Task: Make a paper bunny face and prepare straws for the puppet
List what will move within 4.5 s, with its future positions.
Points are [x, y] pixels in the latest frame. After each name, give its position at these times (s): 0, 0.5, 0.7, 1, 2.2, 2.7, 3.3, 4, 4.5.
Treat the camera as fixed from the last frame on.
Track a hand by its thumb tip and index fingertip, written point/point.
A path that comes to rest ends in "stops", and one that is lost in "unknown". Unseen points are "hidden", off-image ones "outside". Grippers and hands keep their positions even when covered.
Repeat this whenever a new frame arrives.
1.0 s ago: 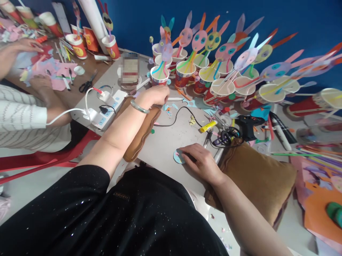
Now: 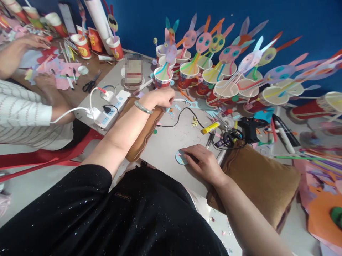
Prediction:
small light blue paper piece: [168, 110] [168, 111] [168, 114] [168, 115] hidden [202, 127] [202, 132] [208, 130] [210, 133]
left hand: [166, 105]/[170, 107] [168, 107]/[172, 107] [168, 110]/[172, 109] [170, 113]/[174, 114] [164, 115]/[169, 116] [202, 126]/[201, 125] [206, 132]/[204, 130] [211, 126]/[214, 127] [207, 132]/[218, 129]
right hand: [185, 154]/[181, 152] [185, 154]/[181, 153] [185, 154]/[180, 153] [185, 155]/[180, 152] [185, 154]/[179, 152] [198, 133]/[203, 127] [199, 132]/[197, 133] [205, 132]/[203, 135] [208, 134]/[204, 137]

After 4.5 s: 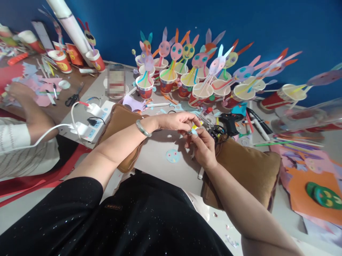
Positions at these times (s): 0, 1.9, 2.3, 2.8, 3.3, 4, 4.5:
small light blue paper piece: [194, 132] [190, 130] [191, 128] [192, 130] [191, 130] [194, 129] [191, 115]
small light blue paper piece: hidden [170, 107] [178, 107] [193, 127] [192, 128] [195, 127] [192, 114]
left hand: [191, 132]/[200, 128] [157, 112]/[165, 114] [172, 108]/[173, 112] [195, 129]/[190, 130] [197, 132]/[187, 130] [196, 131]/[194, 130] [189, 113]/[186, 114]

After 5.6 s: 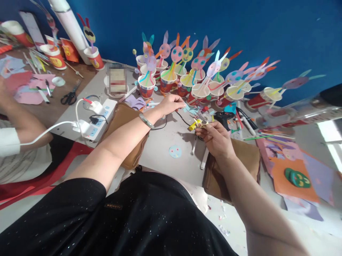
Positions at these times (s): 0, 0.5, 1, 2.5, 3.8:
small light blue paper piece: [187, 107] [187, 108] [187, 116] [186, 122] [184, 124]
pale yellow paper scrap: [198, 123] [199, 134] hidden hidden hidden
left hand: [185, 105]/[182, 106] [185, 105]/[183, 106] [185, 113]/[184, 114] [188, 123]/[184, 121] [184, 121]/[182, 121]
right hand: [206, 124]/[209, 128] [208, 132]/[211, 136] [236, 138]/[238, 137] [184, 123]/[186, 128] [179, 133]/[182, 138]

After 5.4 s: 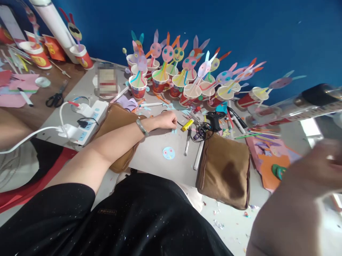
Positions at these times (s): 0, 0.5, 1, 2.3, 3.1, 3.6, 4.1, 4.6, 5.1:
yellow highlighter marker: [188, 125] [187, 124] [197, 118] [199, 120] [203, 118] [260, 114] [217, 118] [187, 121] [179, 125]
small light blue paper piece: [174, 131] [174, 131] [174, 132] hidden [188, 125] [173, 130] [173, 130] [173, 128] [171, 131]
left hand: [173, 128]/[173, 130] [172, 129]/[172, 130] [172, 127]/[173, 130] [181, 125]/[182, 127] [187, 127]/[185, 126] [172, 126]/[172, 125] [169, 127]/[170, 127] [169, 124]/[172, 125] [168, 126]/[168, 126]

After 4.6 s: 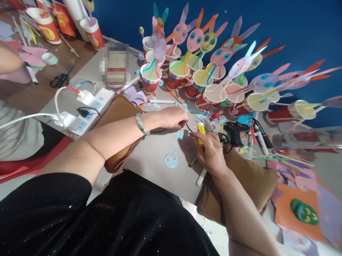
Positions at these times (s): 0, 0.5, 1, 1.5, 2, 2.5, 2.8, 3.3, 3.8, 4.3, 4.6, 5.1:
yellow highlighter marker: [201, 134] [191, 136] [191, 136] [193, 136] [191, 136] [202, 140] [201, 139] [194, 140] [193, 138] [187, 138] stops
left hand: [178, 127]/[180, 129] [176, 129]/[176, 129] [176, 130]/[176, 130] [178, 130]/[176, 130] [178, 131]/[177, 131] [183, 134]/[178, 127] [182, 135]/[177, 125] [182, 133]/[178, 117] [183, 133]/[182, 107] [184, 132]/[186, 108] stops
right hand: [196, 141]/[190, 133] [188, 145]/[182, 137] [188, 144]/[182, 136] [189, 145]/[183, 137] [189, 145]/[183, 137] [196, 142]/[196, 131] [196, 140]/[195, 133] [188, 141]/[188, 137] [187, 140]/[187, 136] [181, 140]/[181, 136] [179, 142]/[179, 140] [180, 140]/[180, 137]

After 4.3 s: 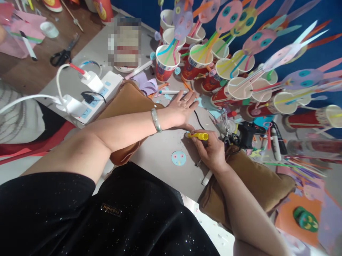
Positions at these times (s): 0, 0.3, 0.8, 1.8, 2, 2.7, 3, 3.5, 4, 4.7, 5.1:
yellow highlighter marker: [199, 136] [197, 137] [199, 135] [207, 135] [207, 134] [208, 135] [206, 135] [201, 135] [206, 142] [202, 143] [200, 142]
right hand: [192, 137]/[192, 133] [191, 139]/[190, 137] [191, 137]/[191, 134] [198, 136]/[198, 134] [199, 135]/[200, 133] [198, 136]/[198, 134] [197, 136]/[197, 134] [194, 136]/[194, 134] [201, 139]/[198, 140] [195, 141]/[193, 143] [194, 142]/[192, 143]

